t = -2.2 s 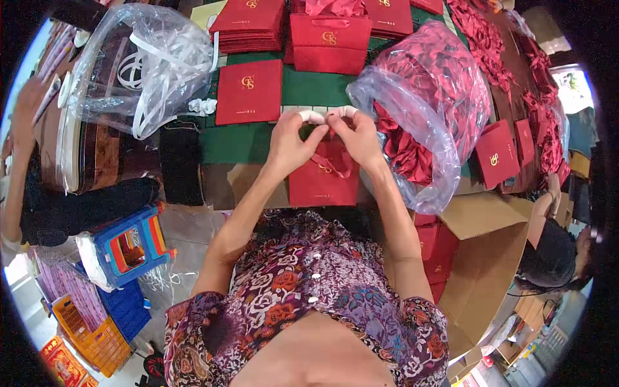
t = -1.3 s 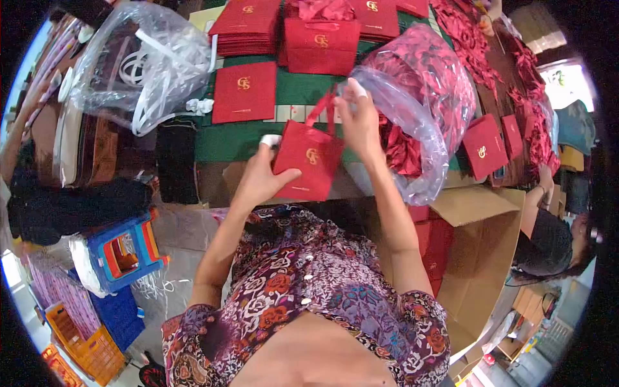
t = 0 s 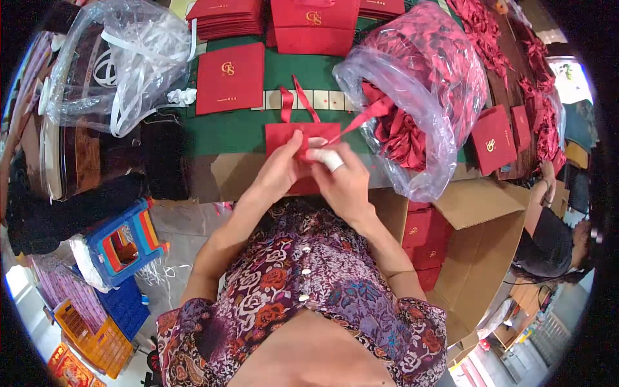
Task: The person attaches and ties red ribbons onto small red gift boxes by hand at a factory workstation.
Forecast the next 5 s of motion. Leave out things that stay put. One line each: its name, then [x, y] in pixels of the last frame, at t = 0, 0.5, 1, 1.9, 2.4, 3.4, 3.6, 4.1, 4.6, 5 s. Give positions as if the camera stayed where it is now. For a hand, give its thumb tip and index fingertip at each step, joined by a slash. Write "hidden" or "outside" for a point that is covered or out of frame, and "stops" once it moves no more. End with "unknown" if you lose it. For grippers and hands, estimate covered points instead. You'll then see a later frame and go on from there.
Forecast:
red satin ribbon: [296, 100] [296, 100] [296, 100] [298, 98] [297, 99] [306, 105] stops
red satin ribbon: [360, 119] [316, 131] [321, 135] [321, 130] [320, 133] [329, 169] [330, 166] [309, 163] [285, 185] [300, 153]
left hand: [293, 130]/[321, 137] [298, 147]/[303, 151] [301, 154]/[300, 147] [310, 136]/[311, 123] [313, 137]/[313, 128] [319, 146]/[323, 140] [320, 143]/[324, 138] [295, 130]/[296, 121] [257, 189]/[253, 180] [285, 158]/[277, 143]
right hand: [315, 164]/[310, 153] [341, 149]/[342, 144] [339, 107]/[348, 110] [329, 136]/[331, 135] [329, 139]/[332, 137] [333, 135]/[335, 136] [328, 133]/[329, 137] [348, 109]/[349, 101] [281, 177]/[279, 167] [292, 150]/[292, 148]

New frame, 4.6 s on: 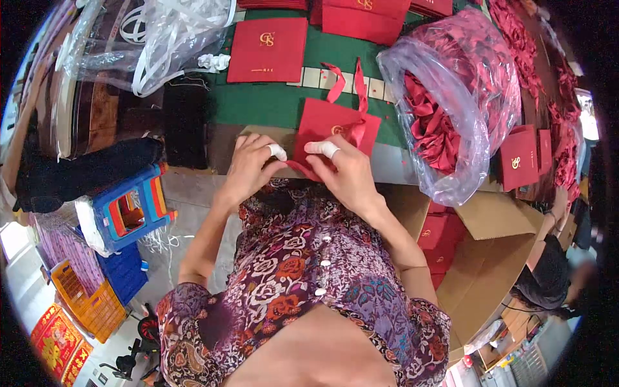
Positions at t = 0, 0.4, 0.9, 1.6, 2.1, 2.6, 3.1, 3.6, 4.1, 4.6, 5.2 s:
red paper gift bag with gold logo: [336, 138] [336, 138] [329, 141] [337, 149] [338, 160] [333, 179] [331, 185] [330, 164] [330, 160] [329, 159] [335, 147]
red satin ribbon: [347, 84] [347, 84] [348, 84] [347, 89] [338, 99] [353, 114] hidden hidden hidden hidden hidden
red satin ribbon: [314, 166] [336, 136] [380, 121] [380, 126] [377, 134] [340, 183] [341, 179] [328, 121] [341, 117] [337, 112] [357, 86]
left hand: [282, 167]/[280, 157] [320, 138]/[313, 122] [313, 114]/[317, 101] [323, 125]/[323, 119] [320, 135]/[321, 128] [322, 151]/[322, 145] [321, 161]/[320, 157] [308, 109]/[301, 99] [321, 108]/[318, 101] [331, 113]/[326, 102] [320, 146]/[308, 108]
right hand: [312, 158]/[312, 147] [327, 132]/[327, 129] [339, 119]/[342, 113] [334, 129]/[341, 125] [336, 138]/[345, 130] [339, 137]/[340, 132] [332, 117]/[334, 121] [347, 113]/[351, 110] [355, 105]/[354, 99] [342, 106]/[343, 102] [367, 50]/[363, 50]

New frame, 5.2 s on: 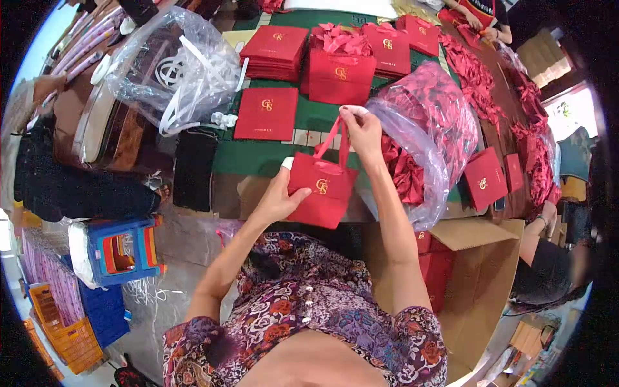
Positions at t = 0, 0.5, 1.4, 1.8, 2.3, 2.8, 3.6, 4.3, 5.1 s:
red paper gift bag with gold logo: [320, 190] [339, 65] [337, 87] stops
red paper gift bag with gold logo: [266, 113] [266, 113] [275, 125] [325, 189] [319, 184] [319, 184] [323, 184] [326, 187] [331, 184]
red satin ribbon: [336, 138] [340, 11] [344, 49] [344, 49] [344, 49] [344, 49] hidden hidden hidden
red satin ribbon: hidden hidden hidden [380, 161] [359, 167] [341, 178] [333, 193] [334, 207] [332, 209]
left hand: [309, 189]/[299, 160] [323, 58]/[316, 39] [280, 116]/[273, 102] [326, 167]/[324, 150] [315, 181]/[316, 181] [300, 167]/[296, 167] [325, 167]/[325, 154] [328, 172]/[335, 159] [330, 167]/[335, 159]
right hand: [342, 112]/[340, 112] [339, 170]/[337, 163] [387, 162]/[387, 155] [340, 183]/[341, 177] [322, 191]/[327, 184] [379, 136]/[384, 130] [341, 175]/[342, 160] [348, 172]/[350, 170] [341, 168]/[348, 164]

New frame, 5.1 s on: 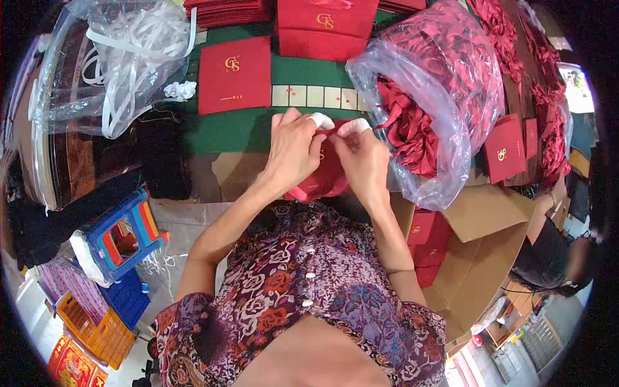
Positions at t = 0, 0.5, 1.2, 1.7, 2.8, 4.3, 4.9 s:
red paper gift bag with gold logo: [323, 163] [326, 172] [322, 165] [313, 156] [313, 156] [325, 170] [328, 175]
red satin ribbon: [326, 191] [333, 191] [337, 129] [326, 145] [341, 147] [337, 120] [333, 160]
left hand: [321, 136]/[328, 127] [335, 149]/[334, 138] [328, 138]/[331, 128] [271, 179]/[280, 171] [306, 178]/[296, 169] [298, 138]/[299, 135] [312, 149]/[308, 138]
right hand: [336, 137]/[344, 131] [348, 129]/[347, 126] [363, 90]/[362, 89] [309, 190]/[304, 172] [305, 192]/[306, 175] [308, 143]/[317, 142] [326, 134]/[327, 133]

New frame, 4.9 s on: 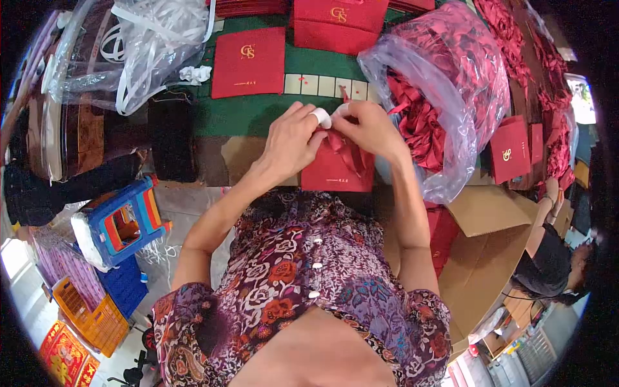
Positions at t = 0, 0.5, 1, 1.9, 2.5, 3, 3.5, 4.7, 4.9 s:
red paper gift bag with gold logo: [337, 159] [341, 166] [338, 163] [334, 166] [329, 142] [302, 116] [329, 147] [332, 149] [334, 148]
red satin ribbon: [341, 147] [341, 124] [329, 133] [349, 121] [355, 73] [327, 76] [338, 90] [333, 93] [332, 91]
red satin ribbon: hidden hidden hidden hidden hidden hidden [402, 110] [345, 124] [346, 121]
left hand: [321, 136]/[319, 124] [326, 139]/[326, 131] [324, 103]/[316, 96] [343, 108]/[341, 102] [310, 155]/[304, 112] [289, 145]/[286, 127] [324, 140]/[334, 108] [327, 132]/[336, 120] [333, 132]/[335, 118]
right hand: [336, 121]/[336, 122] [341, 92]/[342, 97] [339, 110]/[347, 104] [352, 100]/[345, 97] [372, 40]/[365, 38] [395, 126]/[391, 115] [372, 137]/[376, 133] [345, 129]/[356, 132] [348, 124]/[354, 123]

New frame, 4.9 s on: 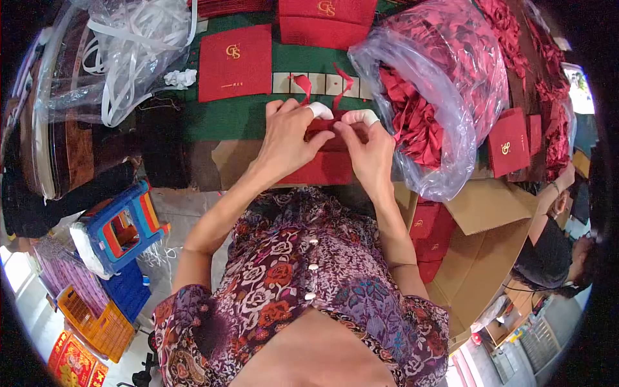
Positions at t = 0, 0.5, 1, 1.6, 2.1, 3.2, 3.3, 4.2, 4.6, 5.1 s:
red paper gift bag with gold logo: [326, 149] [314, 158] [319, 156] [319, 143] [311, 150] [304, 149] [304, 150] [323, 152] [323, 152] [335, 164]
red satin ribbon: [322, 89] [333, 97] [315, 91] [320, 88] [316, 97] [312, 97] [312, 99] [323, 99] stops
red satin ribbon: [338, 120] [354, 143] [352, 131] [340, 114] [356, 138] [357, 131] [356, 130] [367, 124] [372, 119] [361, 160]
left hand: [324, 132]/[326, 118] [336, 143]/[335, 135] [334, 136]/[326, 125] [322, 116]/[318, 103] [299, 158]/[305, 151] [280, 123]/[277, 111] [282, 128]/[281, 112] [299, 130]/[299, 123] [314, 132]/[305, 120] [320, 143]/[320, 133]
right hand: [340, 123]/[346, 122] [343, 129]/[345, 133] [357, 100]/[354, 100] [340, 115]/[328, 115] [362, 118]/[350, 118] [309, 138]/[312, 131] [308, 136]/[312, 131] [314, 134]/[321, 129] [332, 128]/[331, 117] [329, 126]/[331, 123]

